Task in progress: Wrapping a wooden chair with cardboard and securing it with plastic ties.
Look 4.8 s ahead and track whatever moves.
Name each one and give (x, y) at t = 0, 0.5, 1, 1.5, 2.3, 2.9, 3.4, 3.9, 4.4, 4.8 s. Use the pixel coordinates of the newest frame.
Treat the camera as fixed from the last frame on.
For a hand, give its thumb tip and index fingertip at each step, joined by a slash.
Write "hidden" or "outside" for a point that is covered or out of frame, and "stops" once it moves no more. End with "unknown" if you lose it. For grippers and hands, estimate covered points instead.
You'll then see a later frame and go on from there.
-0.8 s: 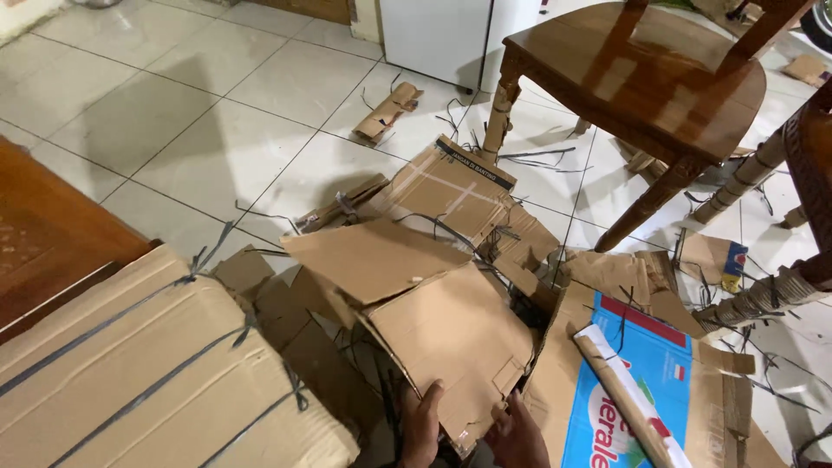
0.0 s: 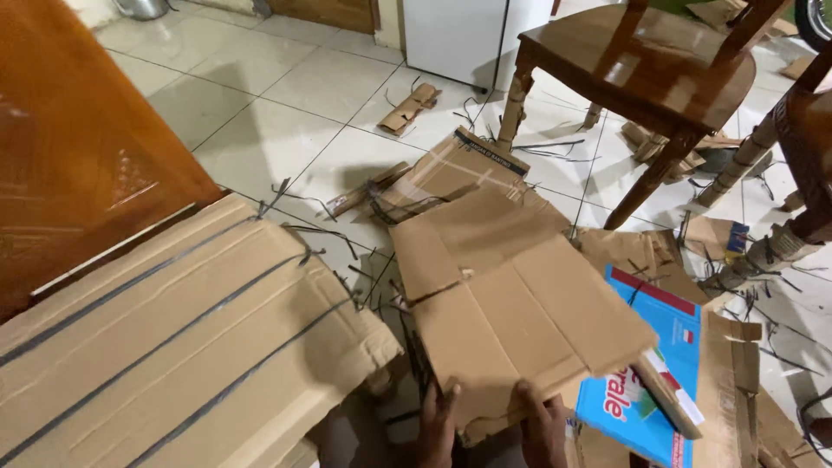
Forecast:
wooden chair with cardboard-wrapped seat: (150, 292) (150, 292) (177, 306) (185, 315) (125, 312) (126, 323) (105, 325) (123, 323) (137, 313) (185, 301)
folded plain cardboard sheet: (501, 299) (469, 351) (459, 361) (439, 344) stops
left hand: (451, 387)/(454, 373) (353, 434)/(349, 414) (197, 465)/(219, 431) (213, 450)/(216, 440) outside outside outside (199, 440)/(135, 406) (152, 458)/(110, 417) outside/(81, 437)
right hand: (526, 389)/(522, 390) (474, 425)/(468, 433) (470, 428)/(468, 440) (445, 360)/(428, 355) (300, 436)/(287, 409) outside (240, 253)/(274, 223) (235, 240)/(245, 233) (221, 259)/(242, 248) (270, 307)/(299, 300)

